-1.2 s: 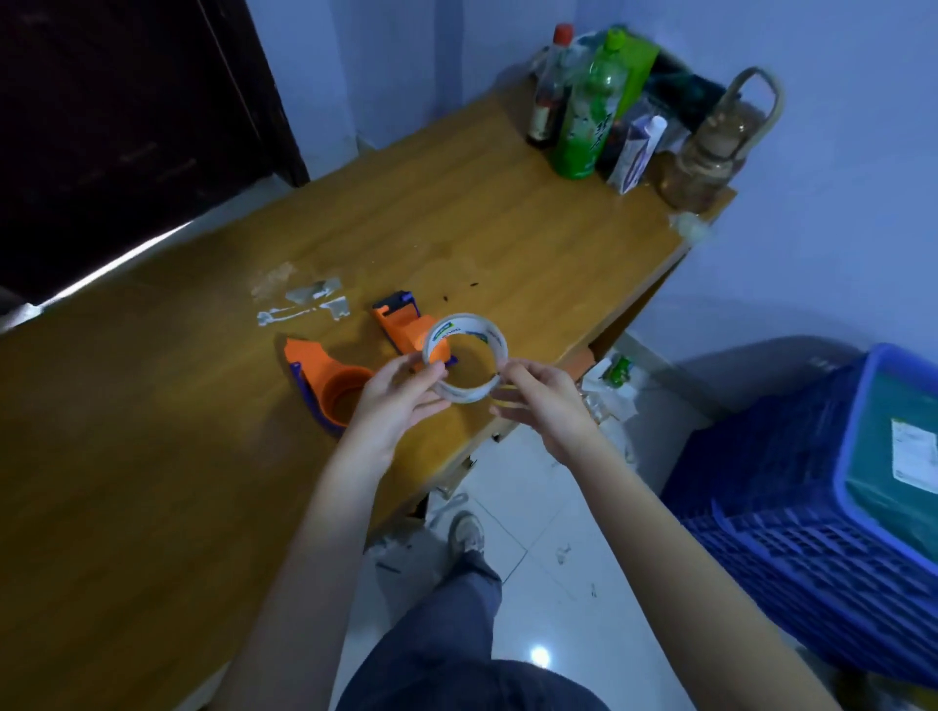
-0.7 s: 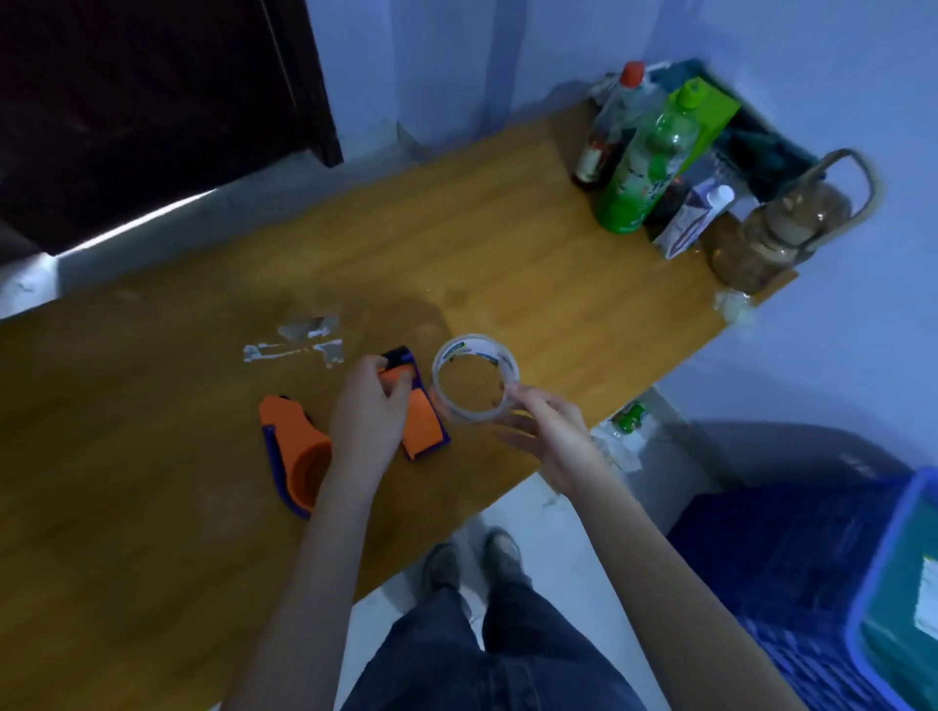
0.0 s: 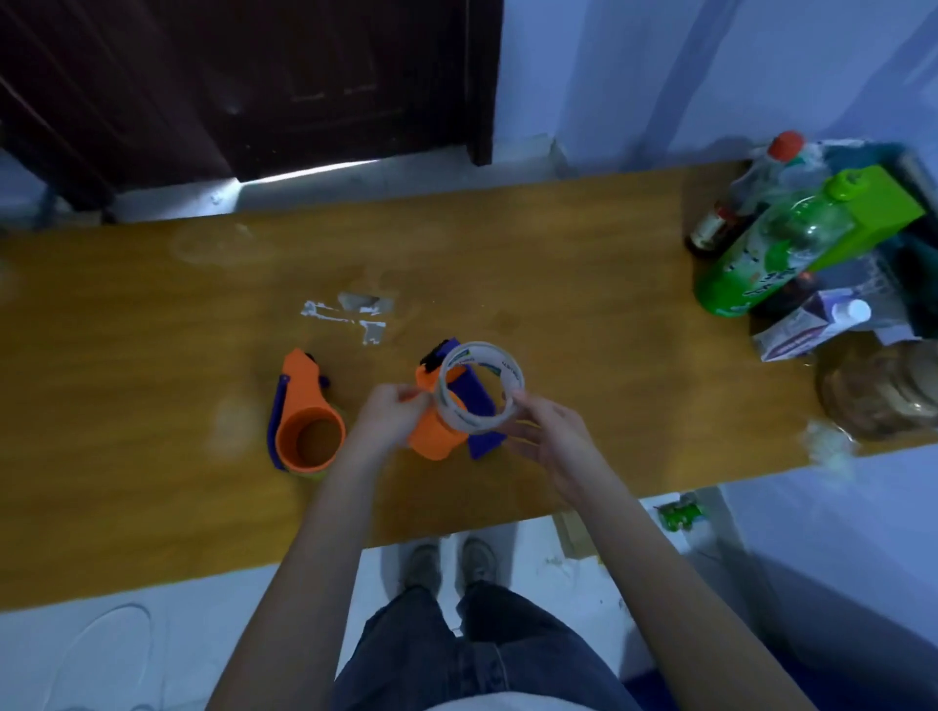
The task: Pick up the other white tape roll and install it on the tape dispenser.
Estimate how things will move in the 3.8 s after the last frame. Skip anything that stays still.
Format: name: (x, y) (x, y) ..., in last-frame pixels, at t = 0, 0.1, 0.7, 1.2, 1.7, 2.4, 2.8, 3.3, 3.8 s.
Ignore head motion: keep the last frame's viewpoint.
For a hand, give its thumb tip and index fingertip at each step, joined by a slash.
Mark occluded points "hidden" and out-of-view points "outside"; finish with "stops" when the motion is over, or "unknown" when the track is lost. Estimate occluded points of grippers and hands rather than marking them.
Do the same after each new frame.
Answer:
white tape roll: (479, 387) (476, 387) (453, 404) (442, 408) (443, 435) (468, 426) (462, 449) (463, 467) (475, 484)
orange and blue tape dispenser: (451, 405) (453, 401) (456, 383) (444, 379) (457, 404) (463, 413) (455, 421) (454, 440) (461, 445)
left hand: (432, 387)/(436, 395) (433, 393)/(442, 394) (393, 383)/(439, 390) (419, 392)/(431, 387) (437, 391)/(435, 394) (467, 467)/(468, 412) (456, 449)/(454, 447) (403, 354)/(405, 372) (392, 336)/(389, 349)
right hand: (506, 389)/(501, 402) (505, 391)/(500, 404) (482, 399)/(472, 415) (459, 410)/(454, 430) (443, 407)/(469, 384) (463, 430)/(451, 420) (446, 445)/(450, 415) (445, 459)/(445, 428) (457, 468)/(451, 425)

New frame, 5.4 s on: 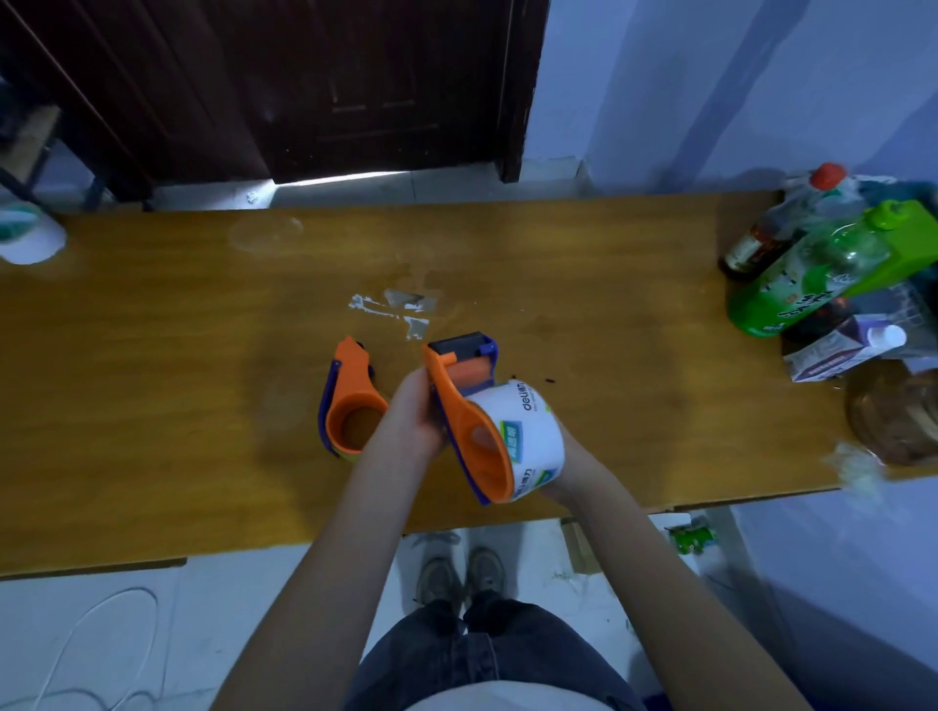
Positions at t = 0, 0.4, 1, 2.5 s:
white tape roll: (520, 440) (501, 425) (478, 407) (454, 424)
orange and blue tape dispenser: (476, 416) (465, 398) (450, 376) (449, 393)

